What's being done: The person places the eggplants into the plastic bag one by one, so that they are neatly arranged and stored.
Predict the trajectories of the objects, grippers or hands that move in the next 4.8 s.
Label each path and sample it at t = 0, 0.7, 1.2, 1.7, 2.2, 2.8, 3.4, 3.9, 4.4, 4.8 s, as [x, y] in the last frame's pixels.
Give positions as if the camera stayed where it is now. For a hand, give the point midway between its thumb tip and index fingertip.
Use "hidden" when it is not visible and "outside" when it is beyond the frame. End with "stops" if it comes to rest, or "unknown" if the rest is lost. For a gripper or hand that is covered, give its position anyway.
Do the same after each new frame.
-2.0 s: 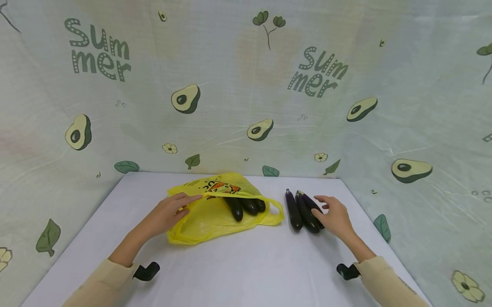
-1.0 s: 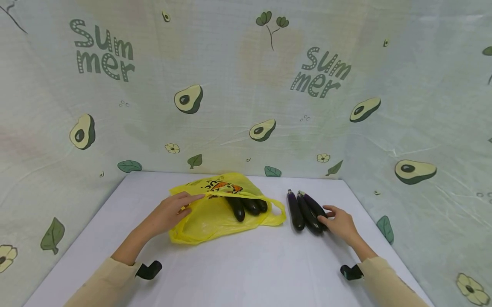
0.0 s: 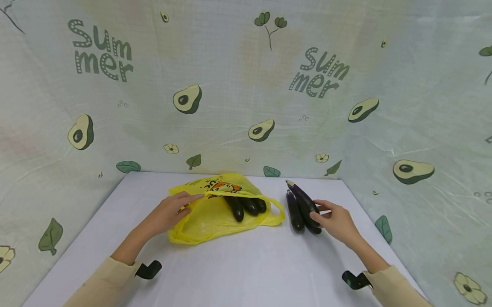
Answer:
dark purple eggplant: [304, 202] [276, 212] [258, 218] [244, 218] [234, 214] [227, 212] [225, 210] [224, 209] stops
right hand: [315, 211] [287, 220] [270, 228] [253, 228] [240, 222] [233, 220] [229, 219] stops

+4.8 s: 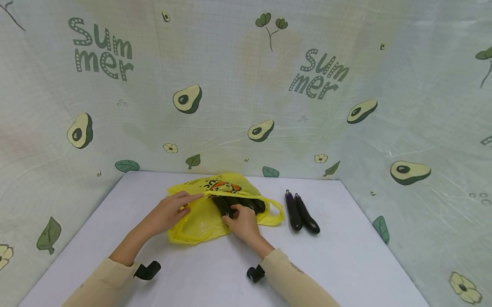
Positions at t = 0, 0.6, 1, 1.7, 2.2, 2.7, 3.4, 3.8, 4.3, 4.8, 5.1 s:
dark purple eggplant: [306, 215] [306, 215] [306, 215] [306, 215] [307, 213] [308, 213] [301, 203] [285, 207] [260, 216] [238, 222] [229, 220]
right hand: [227, 215] [260, 216] [296, 213] [314, 220] [313, 222] [315, 223] [310, 214] [296, 219] [272, 228] [250, 233] [241, 231]

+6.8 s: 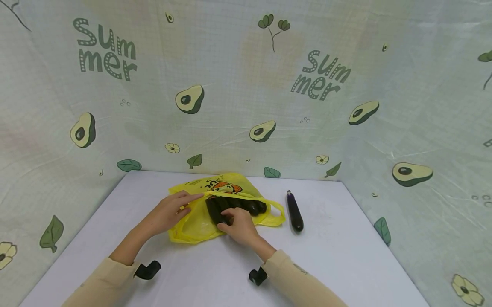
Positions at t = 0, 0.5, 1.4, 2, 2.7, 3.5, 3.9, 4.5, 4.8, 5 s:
right hand: [219, 223] [217, 220] [216, 218] [222, 219] [278, 217] [299, 219] [299, 221] [302, 220] [307, 217] [307, 217]

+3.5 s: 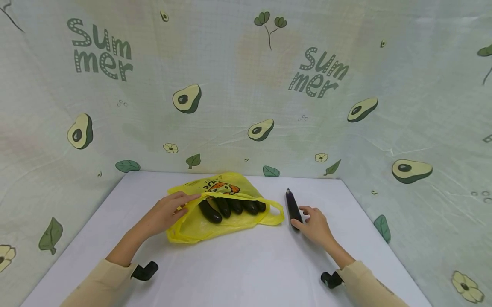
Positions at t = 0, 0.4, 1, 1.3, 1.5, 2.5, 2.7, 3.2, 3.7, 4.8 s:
dark purple eggplant: [294, 210] [288, 207] [290, 209] [294, 205] [294, 204] [240, 223] [230, 222] [213, 221] [207, 219] [201, 219]
right hand: [299, 217] [298, 219] [302, 219] [306, 216] [306, 215] [252, 232] [241, 232] [223, 232] [215, 229] [207, 230]

